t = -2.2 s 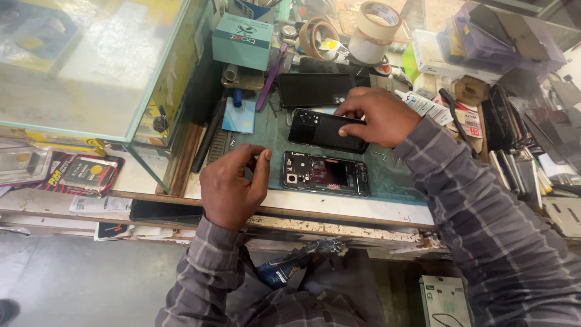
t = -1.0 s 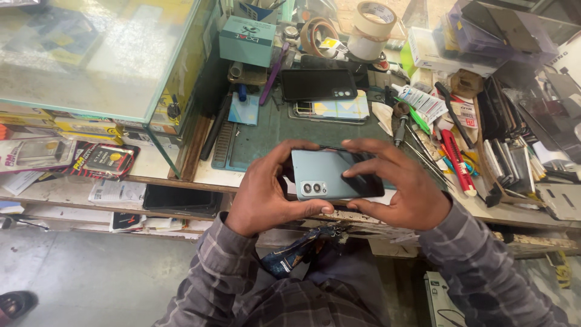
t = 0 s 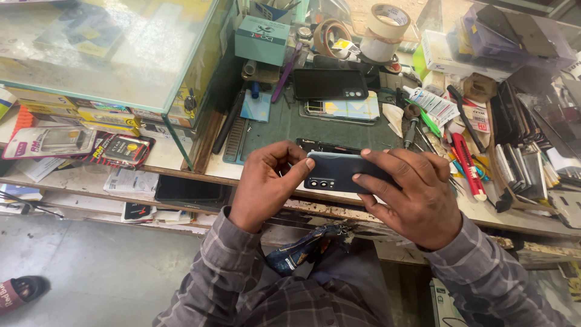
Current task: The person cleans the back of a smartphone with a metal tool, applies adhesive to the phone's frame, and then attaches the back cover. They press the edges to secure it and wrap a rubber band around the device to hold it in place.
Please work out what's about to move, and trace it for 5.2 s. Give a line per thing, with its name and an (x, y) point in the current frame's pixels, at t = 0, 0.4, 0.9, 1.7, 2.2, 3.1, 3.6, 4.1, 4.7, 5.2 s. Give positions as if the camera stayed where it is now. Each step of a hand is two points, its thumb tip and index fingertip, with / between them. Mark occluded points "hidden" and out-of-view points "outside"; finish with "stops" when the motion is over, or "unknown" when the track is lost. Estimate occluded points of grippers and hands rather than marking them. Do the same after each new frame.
blue-grey phone back cover: (352, 173) (352, 172) (345, 148) (336, 160) (335, 160) (334, 160) (334, 161) (336, 162) (335, 253) (328, 266)
smartphone body: (334, 151) (334, 151) (334, 151) (334, 151) (334, 151) (334, 151) (334, 151) (334, 151) (332, 251) (321, 267)
left hand: (311, 163)/(308, 168) (313, 159)/(310, 164) (274, 128)/(279, 120) (279, 141)/(281, 137) (282, 144)/(281, 139) (288, 151)/(286, 139) (287, 151)/(289, 144) (284, 147)/(285, 136) (305, 294)/(299, 219) (313, 284)/(316, 225)
right hand: (363, 195)/(360, 179) (362, 194)/(359, 178) (352, 177)/(346, 145) (345, 186)/(334, 154) (343, 187)/(333, 156) (343, 187)/(333, 156) (343, 188)/(332, 156) (345, 187)/(334, 152) (350, 287)/(343, 238) (338, 301)/(333, 254)

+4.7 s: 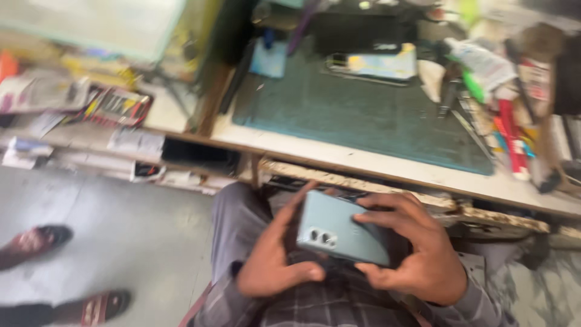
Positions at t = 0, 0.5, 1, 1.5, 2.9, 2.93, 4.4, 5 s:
blue-grey phone back cover: (350, 231) (339, 241) (335, 241) (338, 235) (334, 245) (334, 246) (329, 246) (332, 240)
smartphone body: (350, 233) (342, 242) (339, 242) (339, 233) (333, 246) (333, 246) (329, 245) (332, 239)
left hand: (314, 276)/(309, 190) (323, 261)/(328, 197) (311, 254)/(326, 212) (302, 228)/(316, 220) (304, 242)/(311, 235) (304, 242)/(311, 235) (310, 245)/(314, 236) (307, 229)/(315, 227)
right hand: (363, 268)/(360, 215) (347, 278)/(345, 229) (345, 272)/(346, 231) (353, 270)/(382, 213) (367, 256)/(366, 241) (366, 256)/(366, 241) (343, 255)/(345, 240) (343, 248)/(348, 230)

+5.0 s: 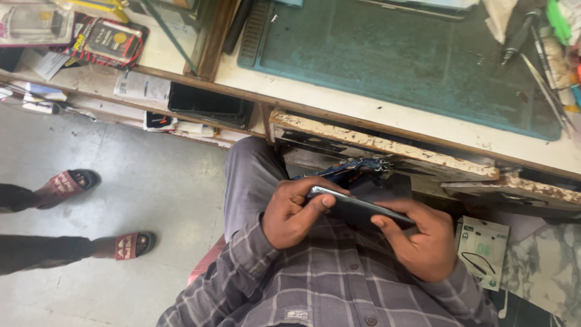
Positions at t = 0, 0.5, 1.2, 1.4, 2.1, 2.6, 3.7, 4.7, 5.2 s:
blue-grey phone back cover: (360, 211) (360, 208) (345, 211) (344, 210) hidden hidden (352, 192) (347, 199) (336, 200)
smartphone body: (360, 208) (360, 208) (345, 208) (345, 207) (357, 207) (360, 207) (353, 192) (349, 201) (339, 200)
left hand: (332, 198)/(340, 196) (323, 193)/(334, 149) (331, 205)/(334, 196) (332, 204)/(334, 196) (369, 191)/(368, 173) (376, 187)/(387, 164) (341, 192)/(358, 155) (310, 175)/(309, 170) (337, 198)/(348, 185)
right hand: (371, 220)/(379, 200) (355, 242)/(367, 192) (363, 233)/(363, 204) (364, 231)/(362, 202) (385, 197)/(339, 196) (390, 193)/(341, 194) (360, 213)/(347, 169) (362, 212)/(336, 182) (357, 218)/(329, 196)

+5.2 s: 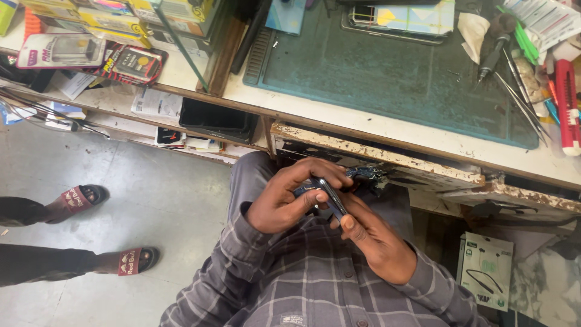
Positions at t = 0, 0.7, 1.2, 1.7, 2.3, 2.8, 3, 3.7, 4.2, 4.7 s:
blue-grey phone back cover: (329, 200) hidden hidden (359, 222) (342, 195) (343, 195) (344, 193) (342, 192) (332, 194) (331, 199)
smartphone body: (331, 200) (343, 220) (365, 203) (363, 222) (344, 194) (344, 193) (345, 191) (343, 190) (332, 194) (331, 199)
left hand: (328, 195)/(338, 184) (298, 167)/(301, 162) (302, 182)/(312, 175) (336, 175)/(352, 167) (324, 172)/(331, 163) (307, 161)/(313, 157) (306, 162)/(311, 158) (302, 164)/(308, 152) (337, 211)/(330, 134) (340, 196)/(351, 165)
right hand: (348, 217)/(324, 200) (366, 211)/(325, 211) (404, 188)/(346, 186) (381, 192)/(347, 215) (359, 234)/(335, 191) (355, 223)/(357, 190) (358, 221)/(356, 192) (366, 210)/(357, 189) (378, 209)/(355, 195) outside

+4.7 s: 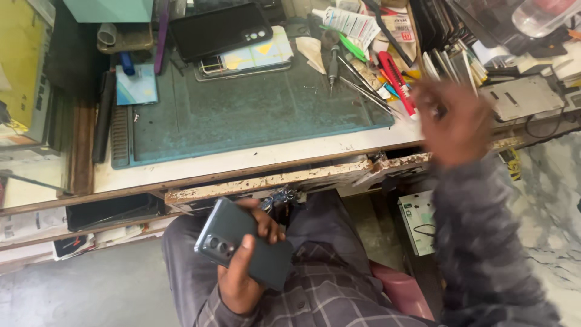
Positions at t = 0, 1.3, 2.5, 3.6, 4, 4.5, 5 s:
blue-grey phone back cover: (245, 245) (263, 258) (256, 225) (282, 227) (256, 236) (265, 282) (261, 275)
smartphone body: (245, 245) (263, 258) (253, 224) (274, 231) (253, 235) (265, 282) (261, 275)
yellow-green rubber band: hidden (284, 190) (277, 215) (269, 246) (278, 219) (275, 236) (260, 224)
left hand: (249, 240)/(254, 202) (263, 245)/(294, 232) (268, 239)/(268, 200) (286, 257)/(273, 201) (273, 258)/(275, 209) (270, 280)/(311, 238) (255, 263)/(298, 243)
right hand: (420, 94)/(417, 85) (290, 202)/(293, 195) (305, 219)/(306, 211) (291, 315)/(282, 295) (323, 214)/(320, 205) (310, 230)/(312, 219) (296, 213)/(294, 199)

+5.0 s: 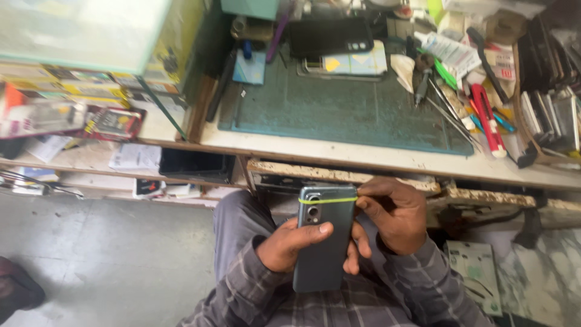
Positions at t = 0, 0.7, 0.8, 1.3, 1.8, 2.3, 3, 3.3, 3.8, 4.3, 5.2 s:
blue-grey phone back cover: (324, 238) (348, 189) (358, 196) (336, 246) (356, 222) (357, 223) (351, 221) (362, 222) (365, 223) (358, 206) (351, 222)
smartphone body: (324, 238) (348, 189) (358, 196) (336, 244) (355, 222) (356, 223) (350, 221) (361, 222) (364, 222) (357, 204) (362, 209)
yellow-green rubber band: (329, 200) (333, 159) (343, 169) (342, 216) (341, 263) (342, 264) (344, 256) (354, 256) hidden hidden hidden
yellow-green rubber band: hidden hidden hidden hidden hidden hidden (526, 63) (391, 192) (381, 194) (402, 210) (369, 207)
left hand: (325, 223)/(359, 223) (358, 175)/(365, 131) (371, 192)/(380, 146) (351, 226)/(374, 223) (371, 230)/(376, 219) (373, 231)/(379, 219) (365, 218)/(373, 184) (365, 217)/(387, 189) (379, 233)/(378, 201) (369, 228)/(374, 196) (355, 234)/(356, 182)
right hand: (358, 202)/(360, 189) (373, 213)/(354, 202) (385, 220)/(370, 204) (391, 241)/(378, 222) (535, 93)/(529, 91) (502, 97)/(501, 93) (532, 72)/(532, 64) (396, 199)/(402, 196) (393, 194)/(382, 191) (461, 212)/(457, 195) (381, 230)/(386, 218)

